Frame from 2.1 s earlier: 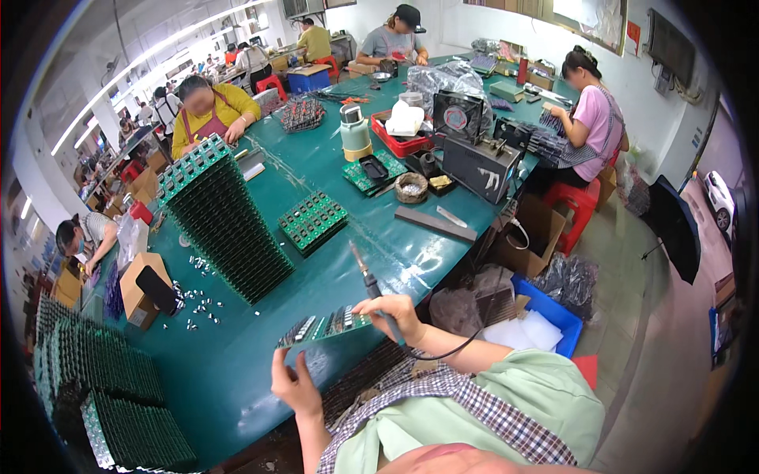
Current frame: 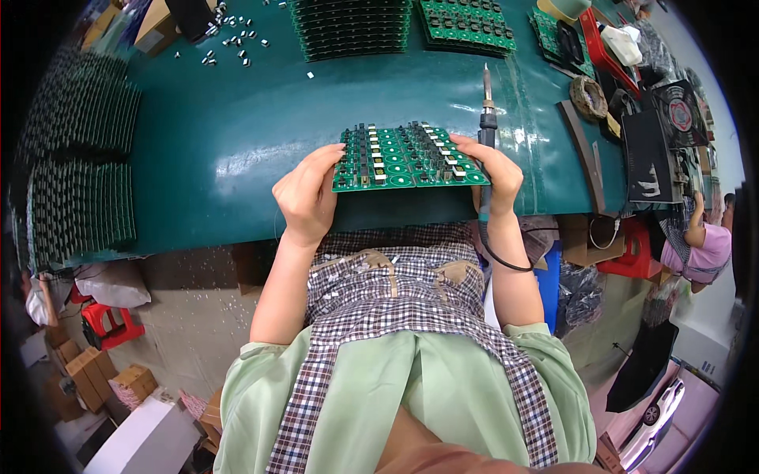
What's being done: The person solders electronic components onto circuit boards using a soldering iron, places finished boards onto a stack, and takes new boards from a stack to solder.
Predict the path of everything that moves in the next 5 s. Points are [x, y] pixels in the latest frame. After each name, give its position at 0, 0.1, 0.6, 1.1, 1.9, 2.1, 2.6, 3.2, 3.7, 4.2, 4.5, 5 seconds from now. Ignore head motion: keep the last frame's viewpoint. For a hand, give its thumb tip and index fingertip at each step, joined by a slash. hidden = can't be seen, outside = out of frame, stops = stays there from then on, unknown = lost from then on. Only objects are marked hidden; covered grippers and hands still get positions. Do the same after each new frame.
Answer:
green circuit board panel: [407, 159] [405, 159] [416, 160] [393, 173] [398, 181] [398, 180] [395, 177] [395, 191] [393, 203] [391, 202] [393, 193] [395, 179]
soldering iron: [487, 140] [485, 141] [495, 138] [485, 144] [472, 139] [469, 141] [485, 140] [498, 148] [470, 158] [467, 159] [490, 159] [496, 148]
left hand: [331, 160]/[337, 152] [330, 161]/[336, 153] [344, 168]/[351, 157] [325, 176]/[330, 164] [328, 184]/[328, 170] [328, 183]/[328, 168] [329, 179]/[326, 167] [328, 196]/[329, 185] [330, 212]/[333, 206] [329, 208]/[331, 200] [324, 199]/[329, 190] [318, 187]/[326, 173]
right hand: [462, 156]/[462, 145] [460, 156]/[460, 145] [466, 157]/[468, 143] [452, 168]/[458, 155] [442, 169]/[444, 147] [443, 167]/[443, 148] [452, 166]/[456, 150] [463, 183]/[474, 162] [438, 198]/[448, 172] [443, 195]/[447, 173] [459, 188]/[465, 166] [460, 176]/[473, 150]

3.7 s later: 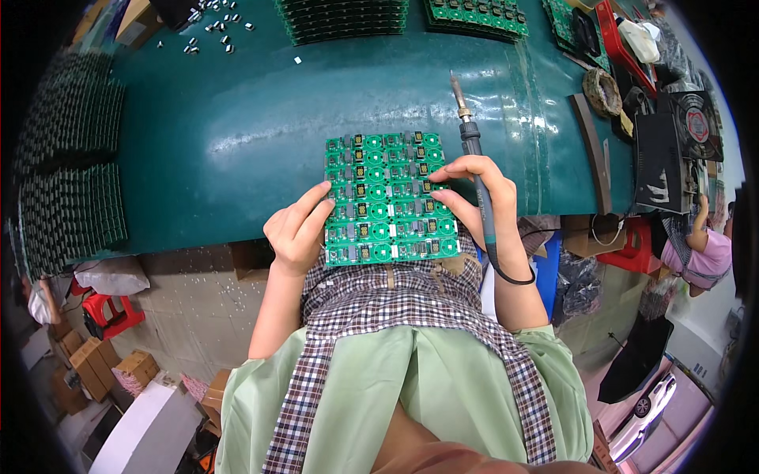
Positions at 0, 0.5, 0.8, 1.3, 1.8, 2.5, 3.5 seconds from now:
green circuit board panel: [389, 197] [387, 196] [389, 188] [391, 173] [394, 177] [390, 196] [393, 192]
soldering iron: [473, 152] [471, 153] [494, 155] [502, 144] [501, 146] [454, 118] [486, 157]
left hand: [323, 204]/[327, 199] [323, 201]/[324, 193] [317, 192]/[322, 183] [310, 181]/[318, 167] [315, 181]/[319, 173] [326, 210]/[331, 203] [330, 206]/[335, 197]
right hand: [438, 193]/[449, 166] [442, 189]/[448, 167] [460, 183]/[468, 161] [461, 171]/[477, 144] [460, 176]/[474, 150] [429, 139]/[430, 111] [456, 181]/[457, 162]

